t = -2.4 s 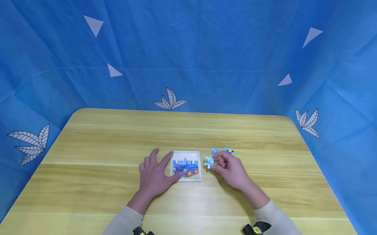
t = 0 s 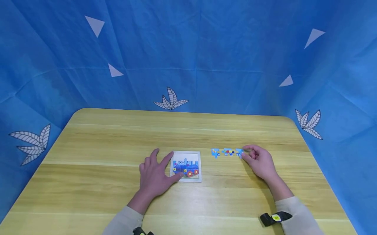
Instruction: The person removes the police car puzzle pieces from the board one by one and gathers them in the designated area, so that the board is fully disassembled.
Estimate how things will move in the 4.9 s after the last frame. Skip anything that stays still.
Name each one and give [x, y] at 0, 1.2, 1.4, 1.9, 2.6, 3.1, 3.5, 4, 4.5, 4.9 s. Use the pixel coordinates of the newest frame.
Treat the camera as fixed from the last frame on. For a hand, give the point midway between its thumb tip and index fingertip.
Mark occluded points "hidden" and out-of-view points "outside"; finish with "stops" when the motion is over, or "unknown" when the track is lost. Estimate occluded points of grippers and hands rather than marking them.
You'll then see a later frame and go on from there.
right hand: [242, 151] [198, 160] [193, 160] [185, 161] [181, 165] stops

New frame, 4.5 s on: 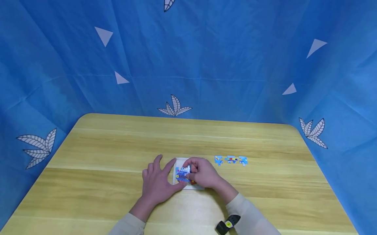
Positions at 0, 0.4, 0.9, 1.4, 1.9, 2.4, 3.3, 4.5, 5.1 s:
blue edge puzzle piece with cartoon eye: [181, 170] [181, 170] [181, 170] [181, 170] [180, 170] [180, 170] [183, 168] [185, 169] [189, 170]

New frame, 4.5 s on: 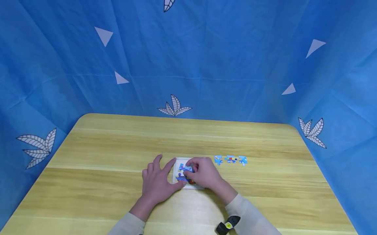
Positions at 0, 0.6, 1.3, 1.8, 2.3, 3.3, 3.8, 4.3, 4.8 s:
blue edge puzzle piece with cartoon eye: [185, 168] [189, 170] [192, 171] [216, 173] [221, 172] hidden hidden [223, 171] [223, 171]
right hand: [186, 169] [191, 170] [196, 173] [218, 175] [222, 173] [207, 170] [195, 170] [189, 170] [189, 171]

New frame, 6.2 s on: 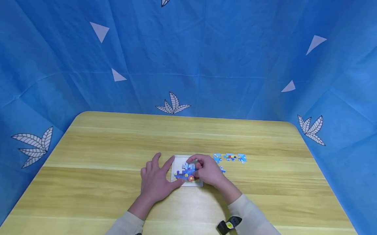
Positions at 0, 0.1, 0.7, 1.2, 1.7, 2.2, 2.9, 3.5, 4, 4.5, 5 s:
blue center puzzle piece with cartoon eye: [187, 168] [187, 168] [186, 168] [185, 168] [184, 169] [182, 170] [184, 170] [190, 168] [207, 169] [221, 167] [230, 169]
right hand: [192, 168] [192, 168] [189, 169] [187, 168] [186, 170] [187, 170] [188, 171] [194, 168] [211, 168] [225, 167] [235, 169]

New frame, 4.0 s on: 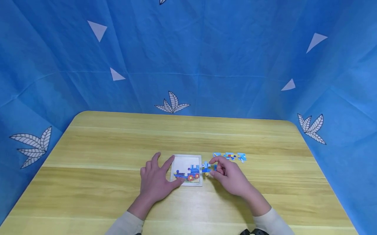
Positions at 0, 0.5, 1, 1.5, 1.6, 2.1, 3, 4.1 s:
blue center puzzle piece with cartoon eye: [206, 168] [221, 166] [230, 168] [230, 170] [230, 170] [230, 170] [234, 169] hidden
right hand: [210, 168] [225, 167] [234, 169] [236, 170] [235, 170] [232, 172] [233, 170] [214, 169]

